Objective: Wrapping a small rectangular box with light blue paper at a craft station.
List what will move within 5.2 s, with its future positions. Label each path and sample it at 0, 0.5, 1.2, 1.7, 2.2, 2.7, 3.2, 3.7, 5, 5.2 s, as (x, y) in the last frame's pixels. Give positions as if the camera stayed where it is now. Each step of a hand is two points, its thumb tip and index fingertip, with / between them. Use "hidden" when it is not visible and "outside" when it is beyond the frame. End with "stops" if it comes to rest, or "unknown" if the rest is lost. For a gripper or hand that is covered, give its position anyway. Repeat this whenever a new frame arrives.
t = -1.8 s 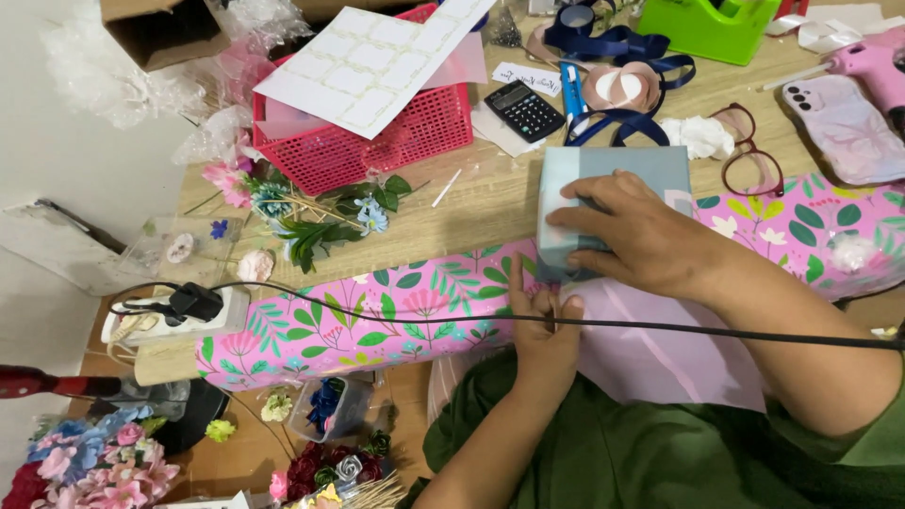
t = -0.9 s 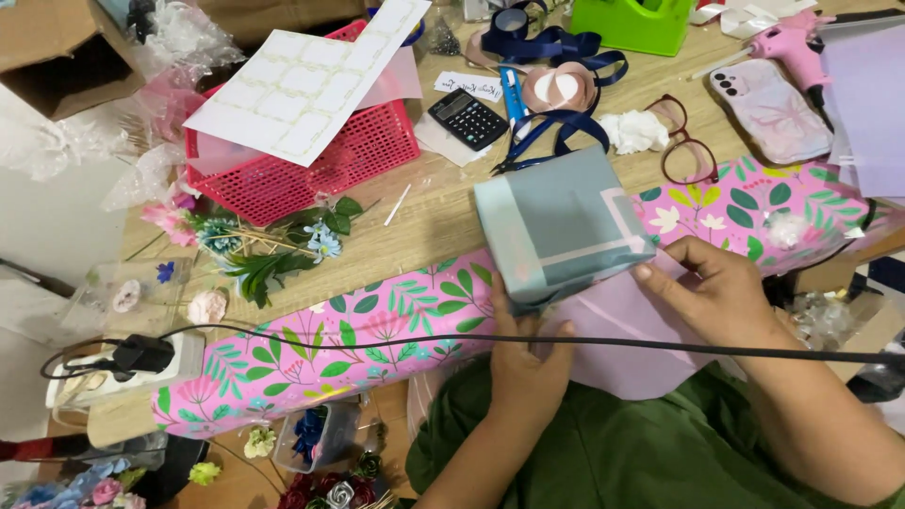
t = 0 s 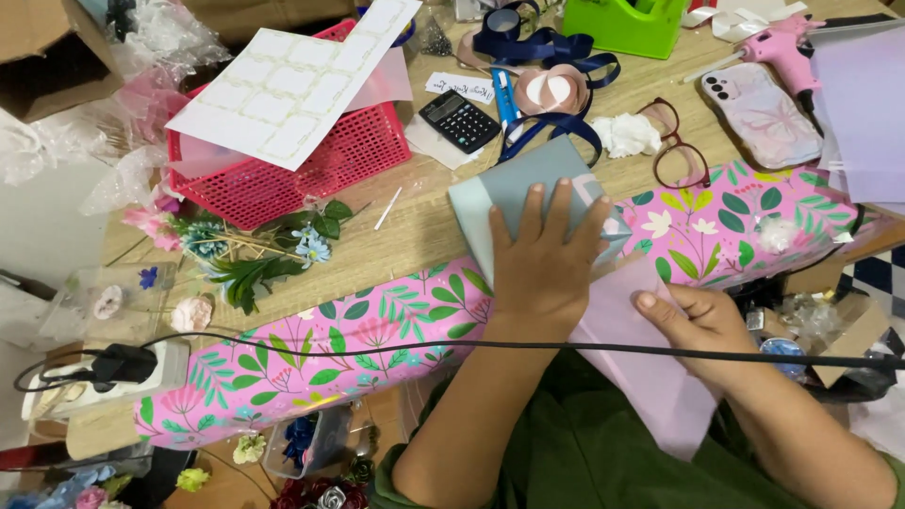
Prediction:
pink paper sheet: (643, 346) (626, 336) (627, 350) (653, 351) (684, 354) (695, 369) (658, 322) (620, 383) (584, 306) (589, 310)
left hand: (605, 236)/(601, 204) (577, 259)/(572, 210) (577, 249)/(573, 205) (571, 243)/(567, 200) (648, 328)/(624, 264) (628, 329)/(615, 296) (599, 329)/(611, 319) (598, 343)/(610, 351) (600, 344)/(608, 339) (591, 357)/(592, 367)
right hand: (642, 298)/(667, 331) (643, 299)/(651, 326) (647, 309)/(636, 314) (678, 313)/(666, 307) (718, 318)/(706, 327) (753, 321)/(740, 318) (722, 335)/(771, 293) (646, 355)/(618, 332) (635, 334)/(629, 330) (658, 325)/(648, 317)

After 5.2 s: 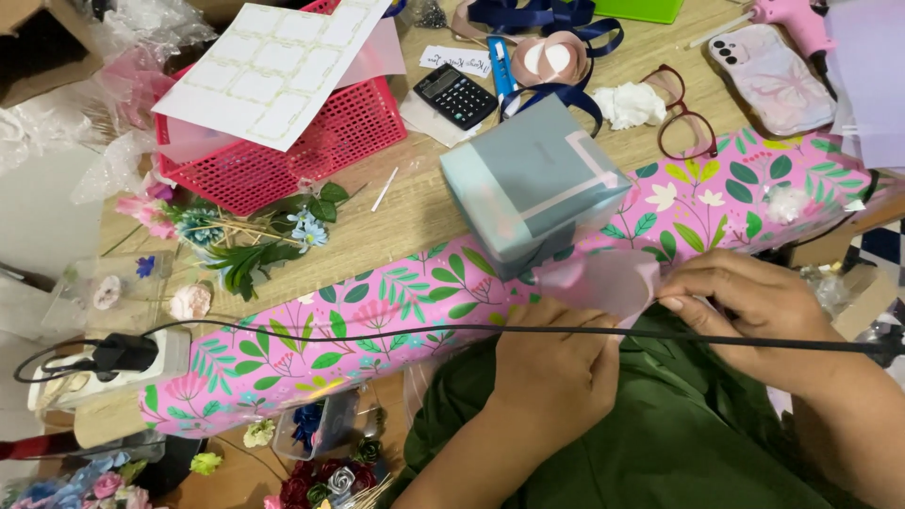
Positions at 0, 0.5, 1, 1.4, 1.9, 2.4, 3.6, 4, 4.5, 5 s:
pink paper sheet: (600, 284) (618, 312) (622, 309) (618, 292) (657, 312) (652, 342) (646, 336) (638, 347) (634, 276) (674, 360)
left hand: (603, 331)/(604, 342) (597, 314)/(584, 340) (604, 300)/(591, 325) (652, 332)/(664, 321) (629, 320)/(622, 320) (630, 323)/(620, 313) (580, 283)/(577, 229) (572, 288)/(580, 242) (640, 321)/(623, 285) (746, 411)/(678, 293)
right hand: (672, 297)/(661, 290) (795, 211)/(800, 195) (781, 228)/(789, 211) (668, 319)/(660, 269) (698, 291)/(701, 246) (671, 312)/(663, 296) (707, 311)/(694, 306) (700, 303)/(695, 297) (722, 266)/(697, 271) (792, 397)/(659, 348)

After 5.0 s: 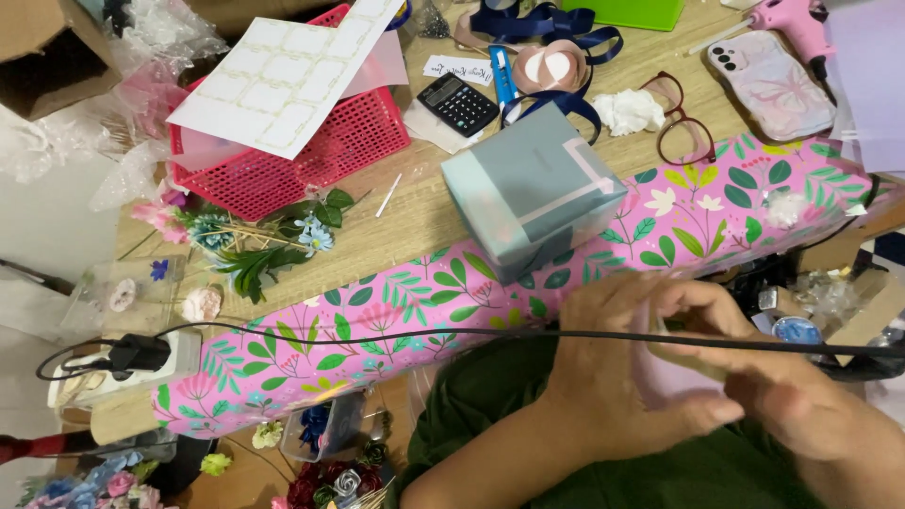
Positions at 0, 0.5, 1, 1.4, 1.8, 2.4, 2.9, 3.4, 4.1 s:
pink paper sheet: (667, 361) (731, 278) (654, 304) (642, 251) (611, 246) (640, 262) (638, 262) (646, 290) (643, 300)
left hand: (735, 410)/(671, 295) (645, 331)/(647, 278) (628, 305)/(620, 281) (616, 304)/(618, 298) (595, 285)/(600, 285) (631, 293)/(622, 303) (633, 295)/(625, 305) (596, 299)/(599, 308) (555, 277)/(546, 280)
right hand: (783, 397)/(656, 349) (811, 452)/(684, 304) (819, 376)/(639, 317) (698, 367)/(649, 327) (688, 353)/(697, 273) (653, 312)/(653, 307) (675, 289)/(677, 297) (815, 198)/(824, 202) (808, 193)/(845, 187)

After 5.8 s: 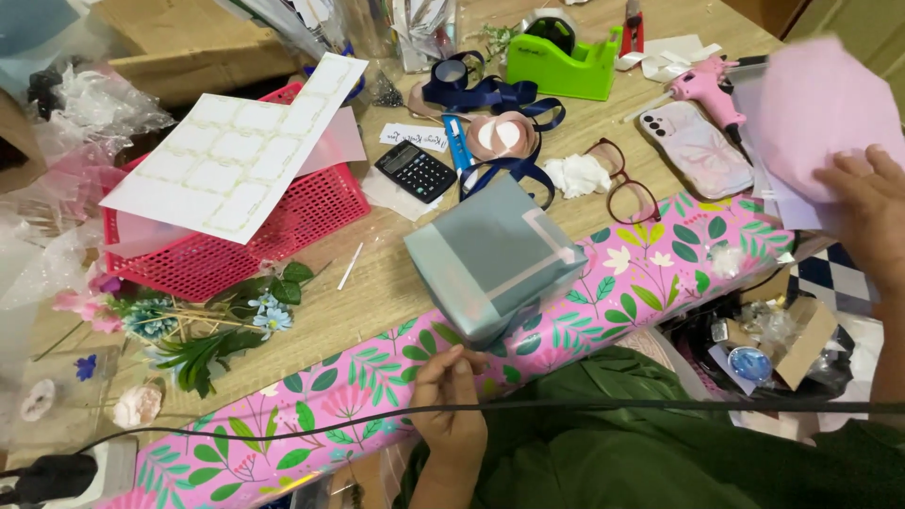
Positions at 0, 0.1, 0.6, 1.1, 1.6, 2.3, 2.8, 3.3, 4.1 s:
pink paper sheet: (827, 116) (828, 135) (828, 136) (794, 154) (717, 197) stops
left hand: (460, 366)/(461, 351) (457, 366)/(458, 351) (465, 367)/(467, 352) (464, 338)/(431, 308) (501, 329)/(500, 283) (498, 315)/(499, 282) (499, 316)/(497, 282) (491, 313)/(497, 283) (507, 355)/(508, 340)
right hand: (818, 205)/(820, 172) (830, 207)/(819, 181) (862, 185)/(845, 163) unknown

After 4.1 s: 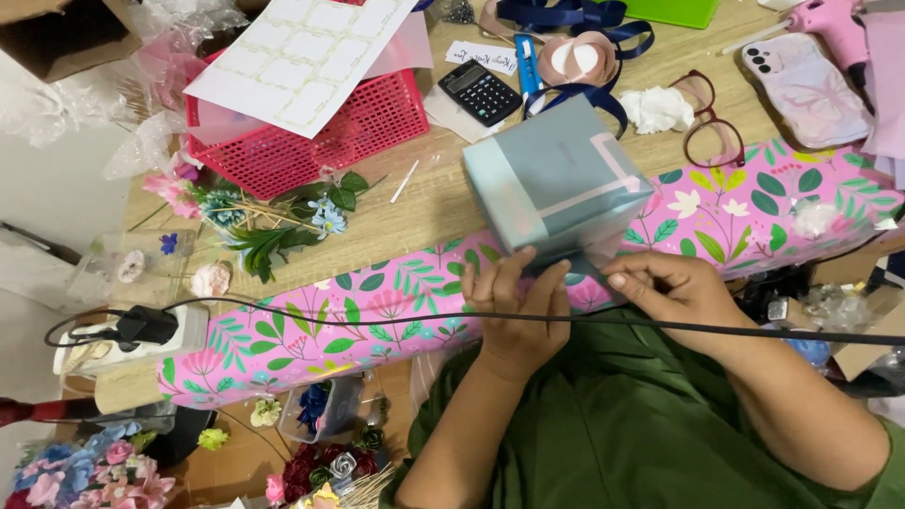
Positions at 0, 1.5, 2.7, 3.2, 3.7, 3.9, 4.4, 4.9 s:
light blue wrapped box: (556, 185) (561, 188) (558, 193) (559, 192) (561, 193) (561, 197) (560, 193) (579, 187)
left hand: (564, 282)/(568, 268) (591, 306)/(595, 304) (591, 292)/(597, 279) (588, 299)/(598, 292) (590, 322)/(593, 326) (590, 322)/(594, 326) (522, 293)/(531, 268) (587, 279)/(583, 229)
right hand: (614, 281)/(605, 274) (636, 302)/(641, 303) (829, 238)/(827, 222) (821, 230)/(829, 222) unknown

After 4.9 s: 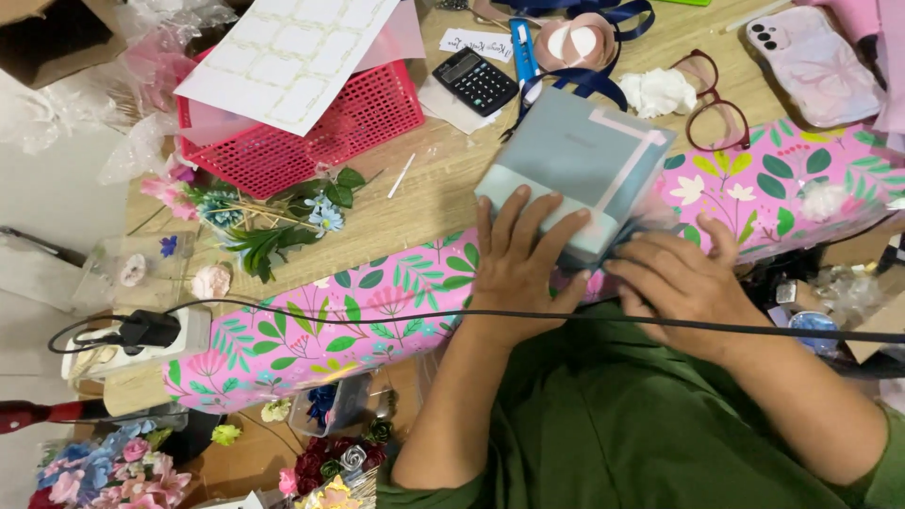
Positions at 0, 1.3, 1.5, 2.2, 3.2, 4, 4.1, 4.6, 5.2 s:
left hand: (587, 269)/(582, 218) (597, 251)/(581, 205) (596, 247)/(581, 204) (604, 281)/(595, 252) (601, 282)/(592, 284) (603, 278)/(596, 270) (604, 278)/(596, 272) (606, 279)/(603, 277) (597, 284)/(586, 273)
right hand: (625, 280)/(615, 261) (601, 277)/(607, 272) (603, 281)/(612, 281) (614, 278)/(618, 277) (612, 276)/(613, 267) (627, 283)/(621, 285) (633, 285)/(622, 284) (630, 287)/(625, 279) (634, 276)/(633, 272)

